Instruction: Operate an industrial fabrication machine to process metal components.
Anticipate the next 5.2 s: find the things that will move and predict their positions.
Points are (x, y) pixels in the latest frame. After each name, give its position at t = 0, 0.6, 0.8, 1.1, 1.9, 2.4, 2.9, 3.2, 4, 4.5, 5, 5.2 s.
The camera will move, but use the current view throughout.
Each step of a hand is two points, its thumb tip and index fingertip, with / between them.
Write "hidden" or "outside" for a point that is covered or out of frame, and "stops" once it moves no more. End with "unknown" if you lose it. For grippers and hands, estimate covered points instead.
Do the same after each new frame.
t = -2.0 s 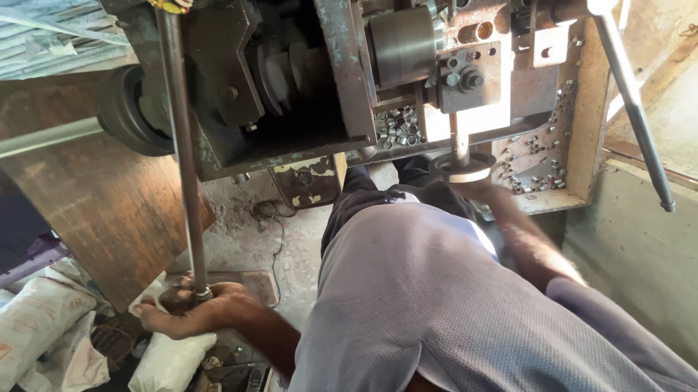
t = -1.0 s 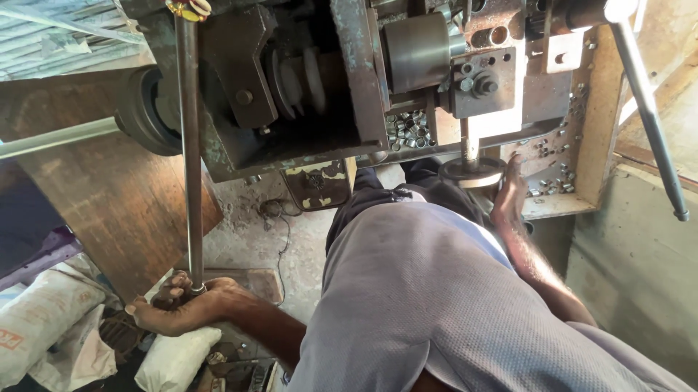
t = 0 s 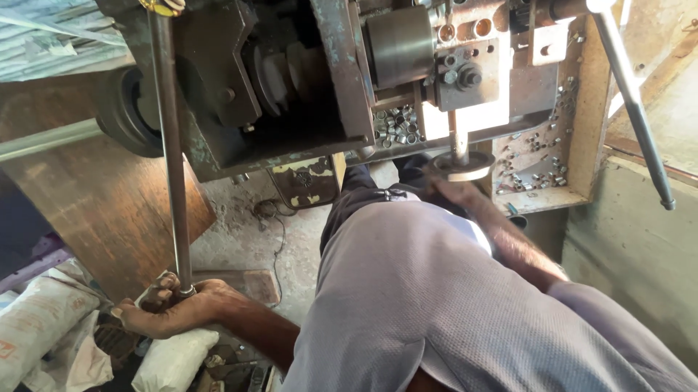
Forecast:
long steel lever: (172, 152) (177, 155) (190, 160) (207, 171) (226, 184) (218, 184) (225, 198) (229, 201) (230, 210) stops
small metal ring: hidden hidden hidden hidden outside (510, 107) (454, 174) (441, 158) (428, 162) (418, 166) (426, 172) (431, 173)
left hand: (122, 314)/(135, 298) (144, 309)/(156, 294) (185, 301)/(175, 289) (228, 278)/(218, 270) (262, 266)/(249, 264) (257, 267)/(246, 266) (258, 270)/(244, 267) (263, 273)/(249, 269) stops
right hand: (438, 174)/(435, 174) (479, 180)/(472, 174) (436, 184)/(434, 182) (499, 164)/(505, 167) (451, 6)/outside (514, 118)/(520, 116) (482, 192)/(448, 148) (471, 172)/(427, 142) (456, 175)/(421, 146) (430, 181)/(426, 145) (446, 183)/(437, 159) (453, 175)/(447, 170)

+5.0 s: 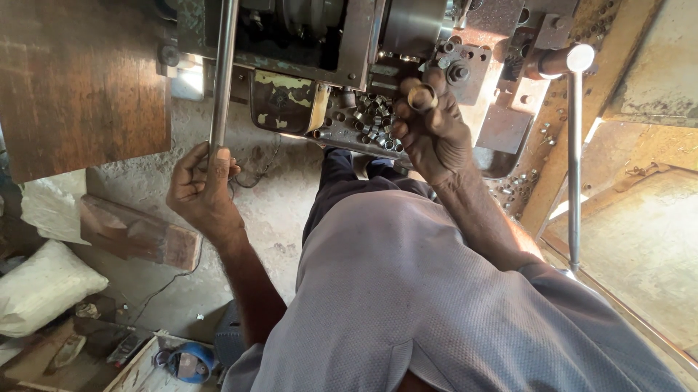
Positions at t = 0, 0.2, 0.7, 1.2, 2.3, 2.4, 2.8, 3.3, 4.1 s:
long steel lever: (224, 76) (224, 71) (228, 55) (235, 52) (227, 26) (222, 25) (221, 28) (214, 34) (227, 22)
small metal ring: (422, 99) (422, 114) (417, 126) hidden hidden hidden hidden hidden hidden
left hand: (222, 151)/(209, 146) (222, 152)/(209, 144) (225, 147)/(210, 140) (228, 145)/(218, 138) (226, 145)/(228, 154) (224, 147)/(226, 157) (218, 144)/(218, 156) (214, 145)/(217, 161) (213, 142)/(211, 145)
right hand: (435, 116)/(435, 93) (442, 119)/(435, 121) (434, 123)/(417, 136) (381, 154)/(386, 132) (504, 122)/(521, 118) (498, 127)/(518, 124) (503, 135)/(514, 142) (529, 123)/(531, 121) (500, 140)/(501, 144)

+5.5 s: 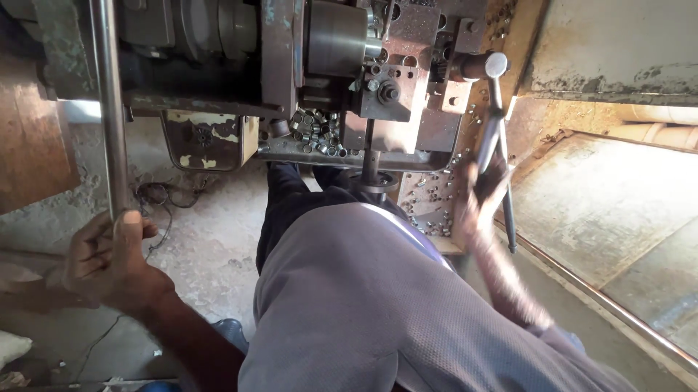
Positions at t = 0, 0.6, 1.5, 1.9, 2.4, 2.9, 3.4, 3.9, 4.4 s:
long steel lever: (111, 109) (109, 96) (113, 90) (112, 90) (118, 92) (113, 92) (73, 103) (74, 116) (77, 126)
short steel feed handle: (489, 142) hidden hidden hidden hidden (427, 181) (405, 197) (382, 214) (357, 231)
left hand: (129, 218)/(121, 215) (122, 203)/(117, 209) (123, 203)/(117, 206) (124, 205)/(118, 209) (128, 205)/(120, 209) (105, 215)/(121, 216) outside/(3, 211) (14, 238)/outside (47, 236)/outside
right hand: (475, 163)/(481, 159) (486, 18)/(495, 14) (490, 49)/(505, 42) (502, 11)/(521, 5) (500, 21)/(521, 16) (414, 197)/(419, 197) (416, 193)/(418, 177) (362, 216)/(361, 215) (297, 211)/(302, 222)

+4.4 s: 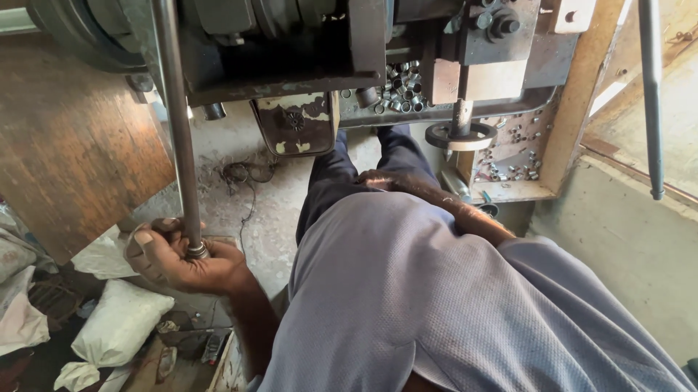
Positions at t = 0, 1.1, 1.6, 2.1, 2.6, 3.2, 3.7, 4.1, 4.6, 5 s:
long steel lever: (179, 120) (172, 115) (169, 66) (161, 68) (156, 105) (158, 89) (122, 64) (114, 62) (116, 69) (121, 72)
round metal handwheel: (460, 136) (460, 136) (460, 136) (460, 136) (450, 143) (451, 141) (448, 138) (443, 142) stops
left hand: (178, 233)/(135, 237) (163, 236)/(122, 241) (144, 238)/(156, 228) (152, 263)/(154, 247) (120, 282)/(89, 259) (85, 295)/(98, 238) (73, 242)/(18, 258) (45, 234)/(28, 244) (8, 259)/(48, 232) (2, 255)/(54, 239)
right hand: (376, 173)/(381, 184) (380, 175)/(397, 172) (422, 201)/(417, 191) (434, 186)/(428, 177) (450, 163)/(449, 151) (422, 149)/(418, 136) (396, 157)/(393, 154) (458, 161)/(447, 154) (446, 171)/(437, 164) (431, 151)/(426, 154)

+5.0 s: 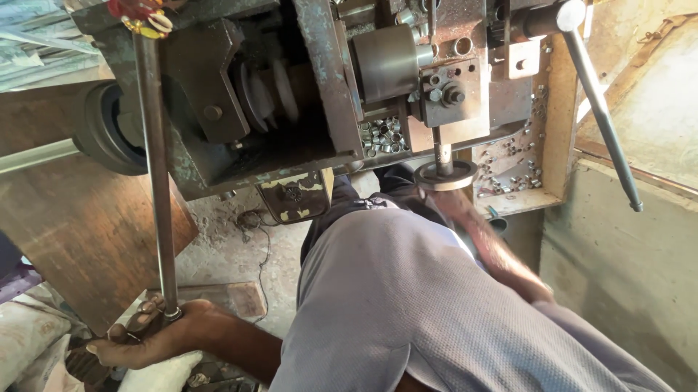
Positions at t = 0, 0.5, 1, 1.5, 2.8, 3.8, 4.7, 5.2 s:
left hand: (86, 349)/(122, 327) (98, 351)/(107, 321) (101, 354)/(120, 323) (98, 349)/(134, 328) stops
right hand: (433, 183)/(429, 185) (484, 171)/(462, 176) (505, 163)/(473, 177) (507, 158)/(479, 179) (437, 199)/(426, 197) (424, 195)/(426, 189) (499, 156)/(467, 172) (454, 180)/(445, 178)

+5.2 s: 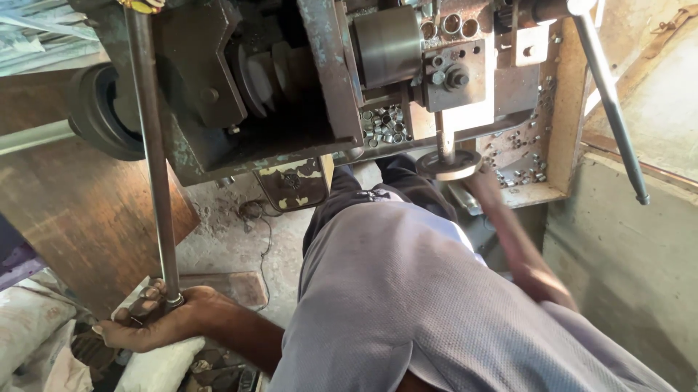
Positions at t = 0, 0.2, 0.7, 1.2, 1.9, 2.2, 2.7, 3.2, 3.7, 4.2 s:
left hand: (93, 328)/(129, 312) (99, 328)/(133, 314) (86, 329)/(119, 311) (94, 329)/(122, 313) (95, 333)/(130, 317) (96, 329)/(131, 314) (111, 330)/(139, 311) (92, 329)/(128, 313) stops
right hand: (455, 173)/(447, 171) (440, 195)/(425, 193) (445, 184)/(429, 180) (464, 174)/(451, 177) (500, 151)/(462, 164) (435, 173)/(433, 180) (438, 182)/(429, 176) (456, 180)/(444, 178) (486, 160)/(462, 166) (498, 148)/(465, 155)

